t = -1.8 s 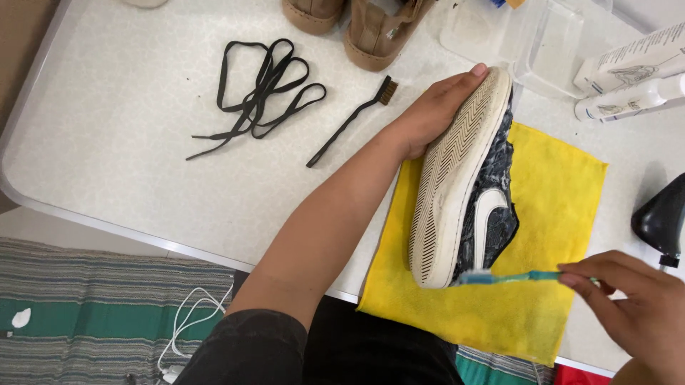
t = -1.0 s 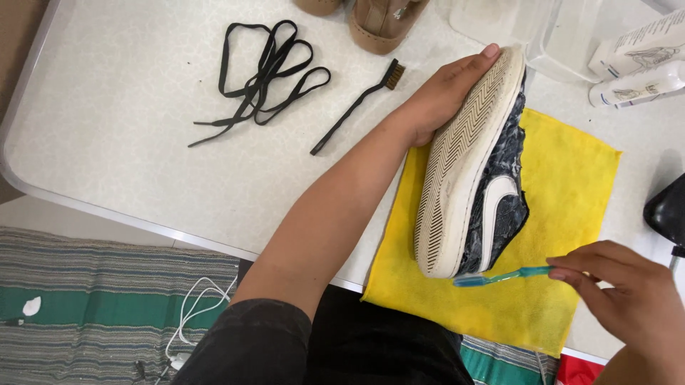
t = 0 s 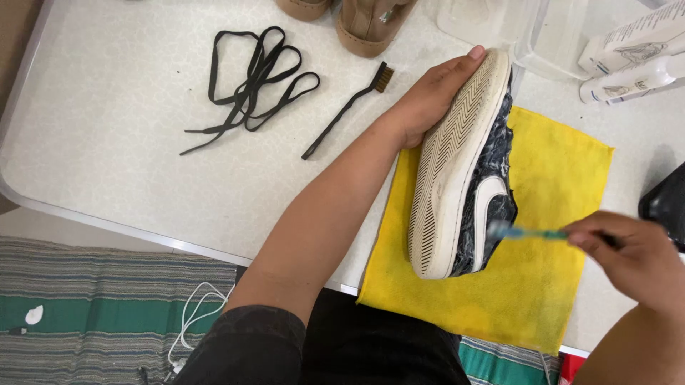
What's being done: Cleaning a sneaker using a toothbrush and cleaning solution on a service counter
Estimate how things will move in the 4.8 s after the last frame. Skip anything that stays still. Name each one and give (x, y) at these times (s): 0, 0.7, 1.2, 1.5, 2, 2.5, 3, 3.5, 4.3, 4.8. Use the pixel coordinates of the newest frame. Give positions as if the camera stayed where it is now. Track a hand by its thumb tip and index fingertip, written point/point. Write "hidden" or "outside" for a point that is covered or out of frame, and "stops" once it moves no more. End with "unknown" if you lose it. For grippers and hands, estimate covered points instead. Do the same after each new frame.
teal toothbrush: (550, 234) (552, 220) (540, 226) (535, 209) (527, 190) (535, 122) (525, 11) outside (533, 31) (518, 46)
left hand: (479, 49)/(495, 64) (478, 52)/(491, 61) (479, 50)/(494, 64) (477, 48)/(496, 68) (466, 38)/(485, 81) (466, 37)/(488, 83) (472, 41)/(488, 82) (475, 45)/(496, 74) stops
right hand: (571, 241)/(563, 234) (572, 220)/(568, 219) (554, 222)/(556, 228) (547, 202)/(551, 212) (536, 183)/(540, 200) (551, 117)/(550, 130) (550, 41)/(546, 19) (552, 35)/(544, 19) (564, 60)/(557, 59) (559, 48)/(540, 61)

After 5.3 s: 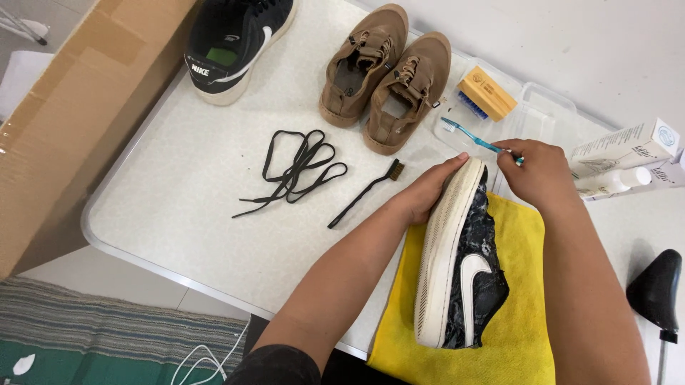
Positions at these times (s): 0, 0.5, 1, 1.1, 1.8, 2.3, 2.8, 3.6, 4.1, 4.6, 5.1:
teal toothbrush: (481, 142) (486, 144) (554, 169) (571, 190) (538, 276) (521, 308) (517, 330) (523, 330) (527, 303) (534, 261) (522, 244)
right hand: (506, 154)/(492, 147) (520, 151)/(513, 169) (580, 181)/(568, 188) (594, 206)/(580, 209) (562, 275)/(556, 265) (543, 311)/(536, 297) (542, 328)/(534, 318) (552, 329)/(543, 317) (556, 310)/(549, 291) (554, 265)/(555, 256) (538, 248)/(537, 245)

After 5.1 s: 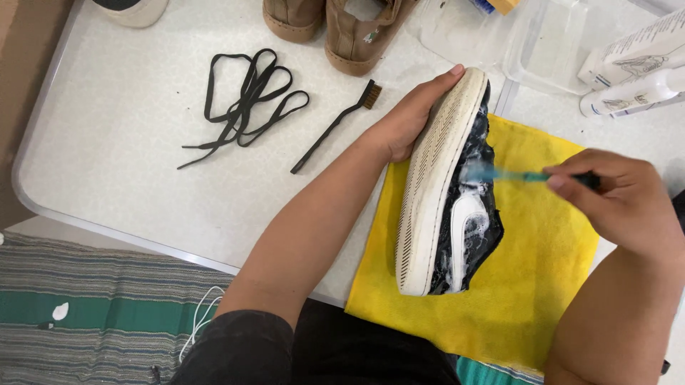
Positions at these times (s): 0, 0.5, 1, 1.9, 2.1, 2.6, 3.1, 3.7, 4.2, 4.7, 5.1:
teal toothbrush: (531, 176) (523, 141) (511, 139) (501, 182) (517, 169) (521, 188) (540, 206) (539, 223) (523, 245) (504, 291) (531, 217)
left hand: (460, 67)/(480, 99) (455, 65)/(470, 99) (454, 57)/(476, 109) (449, 57)/(476, 104) (451, 58)/(476, 105) (452, 58)/(475, 104) (453, 57)/(475, 104) (462, 70)/(480, 100) stops
right hand: (550, 180)/(549, 177) (545, 148)/(543, 145) (530, 145)/(527, 144) (516, 182)/(513, 182) (535, 172)/(530, 168) (540, 189)/(533, 189) (566, 204)/(559, 200) (561, 225)/(555, 215) (552, 250)/(547, 235) (532, 290)/(529, 283) (561, 220)/(562, 208)

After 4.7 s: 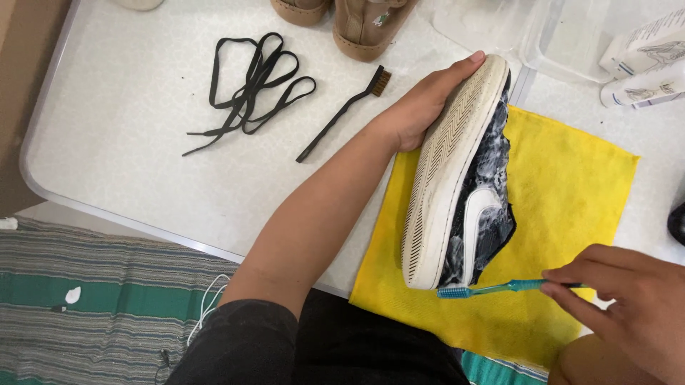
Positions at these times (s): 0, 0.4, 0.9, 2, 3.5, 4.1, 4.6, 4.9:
black sneaker with white swoosh and sole: (459, 176) (459, 178) (459, 179) (458, 177) (450, 178) (436, 178) stops
teal toothbrush: (515, 286) (546, 211) (539, 219) (542, 177) (528, 157) (513, 153) (513, 184) (524, 203)
left hand: (481, 54)/(499, 85) (481, 55)/(501, 82) (481, 56)/(498, 87) (482, 54)/(503, 74) (468, 39)/(486, 96) (457, 35)/(481, 93) stops
right hand: (545, 286)/(542, 279) (578, 215)/(580, 201) (574, 227)/(578, 207) (562, 179)/(563, 172) (550, 160)/(548, 161) (533, 157)/(532, 166) (534, 188)/(530, 192) (541, 199)/(540, 209)

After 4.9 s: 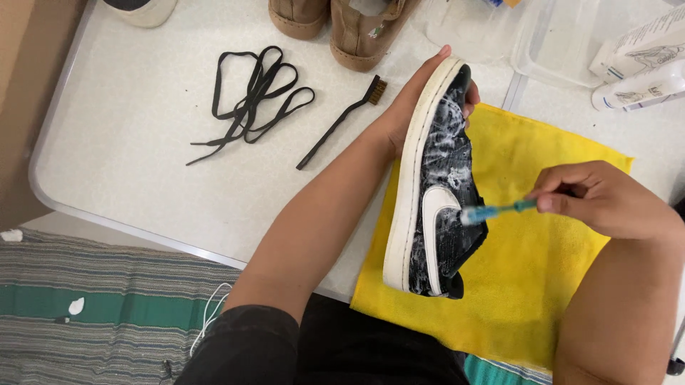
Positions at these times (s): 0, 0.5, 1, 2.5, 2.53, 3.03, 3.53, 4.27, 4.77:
black sneaker with white swoosh and sole: (432, 182) (435, 183) (438, 183) (448, 182) stops
teal toothbrush: (519, 206) (530, 218) (548, 219) (539, 268) (533, 279) (548, 249) (507, 284) (511, 293) (522, 282)
left hand: (449, 47)/(474, 104) (451, 47)/(476, 104) (452, 48)/(474, 105) (459, 55)/(477, 95) (459, 56)/(478, 97) (464, 61)/(488, 91) stops
right hand: (536, 202)/(535, 212) (554, 215)/(542, 214) (578, 221)/(570, 212) (574, 273)/(568, 257) (570, 276)/(563, 260) (577, 270)/(572, 253) (541, 280)/(539, 269) (546, 295)/(546, 282) (562, 290)/(569, 275)

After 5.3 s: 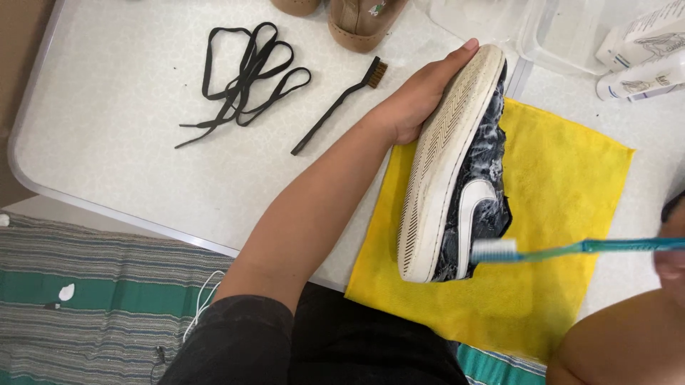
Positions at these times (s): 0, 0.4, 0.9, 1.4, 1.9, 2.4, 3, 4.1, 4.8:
black sneaker with white swoosh and sole: (455, 169) (456, 167) (457, 167) (456, 168) (455, 169) (454, 169) (456, 169) (458, 182) (457, 183)
teal toothbrush: (584, 247) (532, 262) (535, 237) (533, 246) (540, 249) (571, 176) (581, 162) (550, 8) (547, 2)
right hand: outside (563, 254)/(544, 251) (559, 223)/(538, 228) (561, 228)/(540, 228) (576, 238)/(554, 232) (623, 132)/(602, 146) (668, 130)/(648, 133) (549, 34)/(544, 14) (576, 4)/outside

